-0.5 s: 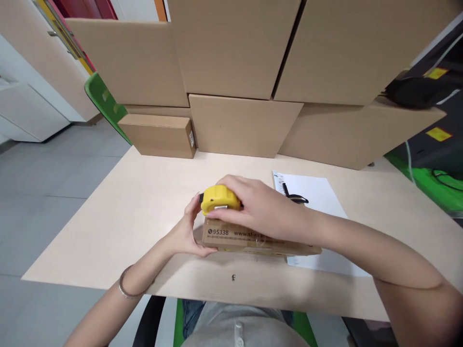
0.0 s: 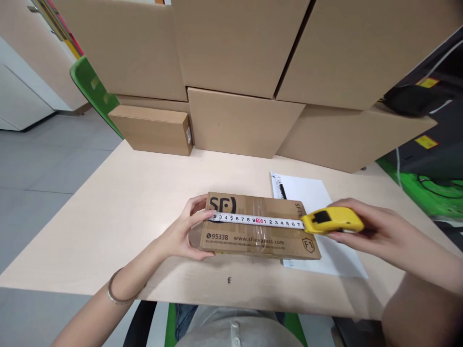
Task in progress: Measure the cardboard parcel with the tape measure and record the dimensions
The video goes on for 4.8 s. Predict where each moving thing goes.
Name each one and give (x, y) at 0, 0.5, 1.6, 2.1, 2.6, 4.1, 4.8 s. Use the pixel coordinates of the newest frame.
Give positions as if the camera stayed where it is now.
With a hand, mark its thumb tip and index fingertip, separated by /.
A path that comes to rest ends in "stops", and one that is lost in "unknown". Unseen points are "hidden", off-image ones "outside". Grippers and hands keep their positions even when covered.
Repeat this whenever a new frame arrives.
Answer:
small cardboard parcel with yellow tape: (259, 227) (258, 227) hidden (239, 229) stops
yellow tape measure: (333, 221) (342, 221) (246, 220) stops
black pen: (283, 192) (283, 192) (283, 192) (288, 202) (321, 193) (317, 201) (316, 201)
right hand: (324, 234)/(323, 222) (340, 235)/(334, 221) (237, 212)/(243, 209) (286, 200)/(299, 210) (293, 198)/(299, 204) (282, 206)/(296, 209) (284, 207)/(296, 209)

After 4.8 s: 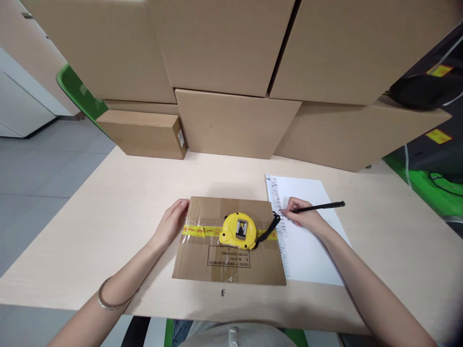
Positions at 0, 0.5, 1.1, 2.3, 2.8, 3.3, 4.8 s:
left hand: (188, 201)/(195, 208) (192, 209)/(196, 208) stops

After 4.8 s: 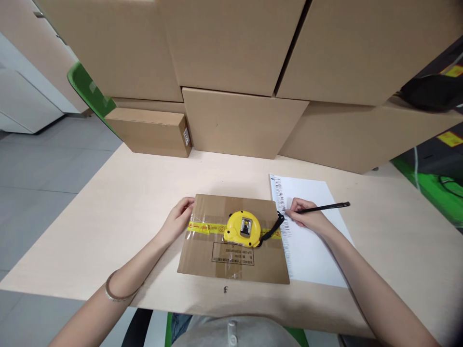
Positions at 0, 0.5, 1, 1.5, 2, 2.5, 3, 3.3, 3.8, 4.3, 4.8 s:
yellow tape measure: (243, 229) (243, 229) (244, 228) (241, 223) (205, 216) (313, 227) (255, 218) (201, 218) (267, 274) (264, 204) (269, 272)
black pen: (319, 208) (295, 201) (283, 199) stops
left hand: (197, 206)/(199, 206) (185, 203)/(192, 188) (201, 221)/(207, 207) (205, 218)/(209, 207) (180, 206)/(205, 199) (196, 215)/(208, 208) (188, 210)/(207, 207) (177, 204)/(204, 200) (234, 301)/(241, 271) (240, 317)/(253, 277) (238, 312)/(247, 281)
right hand: (284, 210)/(295, 214) (285, 208)/(303, 223) (255, 224)/(253, 207) (227, 241)/(236, 208) (193, 235)/(186, 214) (299, 241)/(298, 228) (246, 237)/(246, 225) (203, 232)/(189, 220) (269, 286)/(252, 286) (275, 211)/(254, 209) (274, 279)/(262, 279)

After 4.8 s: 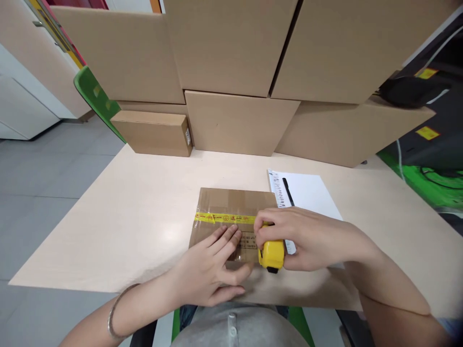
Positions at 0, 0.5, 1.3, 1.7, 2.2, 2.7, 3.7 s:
small cardboard parcel with yellow tape: (236, 224) (236, 224) (236, 224) (236, 224) (242, 218) (249, 220) (249, 220)
yellow tape measure: (271, 254) (264, 198) (265, 216) (295, 218) (318, 201) (270, 186) (331, 212)
left hand: (245, 290)/(252, 261) (247, 292)/(269, 264) (244, 283)/(272, 266) (211, 252)/(226, 235) (200, 201)/(208, 179) (201, 245)/(205, 198) (202, 245)/(206, 206)
right hand: (276, 255)/(266, 256) (275, 200)/(256, 202) (273, 215)/(251, 215) (293, 231)/(291, 221) (313, 200)/(312, 202) (265, 197)/(264, 175) (331, 224)/(321, 209)

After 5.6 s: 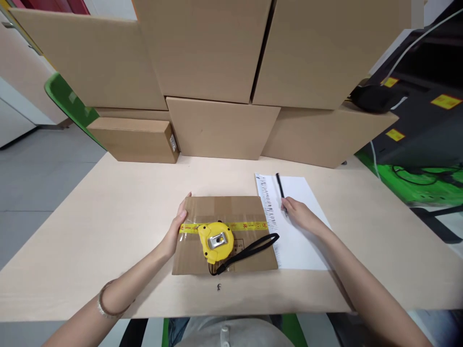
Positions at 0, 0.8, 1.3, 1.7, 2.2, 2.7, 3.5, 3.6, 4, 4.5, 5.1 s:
yellow tape measure: (217, 242) (217, 242) (217, 242) (217, 242) (217, 242) (217, 242) (217, 242) (217, 242) (218, 240) (210, 212) (230, 220)
black pen: (281, 193) (300, 209) (300, 208) (299, 207) (300, 206) (299, 206) (270, 196) (270, 196) (263, 203) stops
left hand: (184, 207)/(191, 193) (184, 207)/(195, 198) (183, 208)/(195, 199) (184, 208)/(195, 199) (184, 208)/(195, 200) (184, 208)/(196, 200) (184, 211)/(191, 196) (184, 211)/(189, 194) (186, 211)/(197, 205) (175, 208)/(194, 204) (183, 217)/(195, 208)
right hand: (279, 198)/(282, 209) (268, 212)/(280, 215) (269, 212)/(280, 216) (270, 214)/(281, 215) (269, 209)/(279, 213) (267, 210)/(279, 213) (270, 207)/(285, 220) (271, 205)/(285, 220) (212, 255)/(222, 219) (199, 235)/(200, 200) (227, 231)/(218, 213)

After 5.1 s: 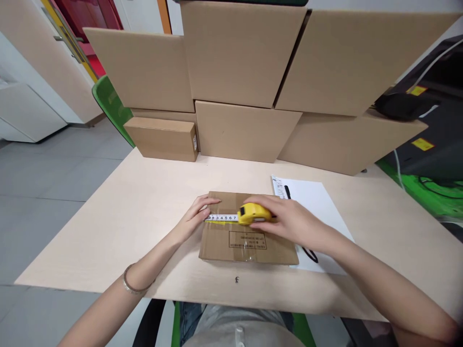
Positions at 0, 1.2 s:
yellow tape measure: (254, 214) (223, 212)
left hand: (207, 209)/(217, 202) (193, 198)/(217, 198)
right hand: (252, 224)/(243, 207) (232, 221)/(216, 207)

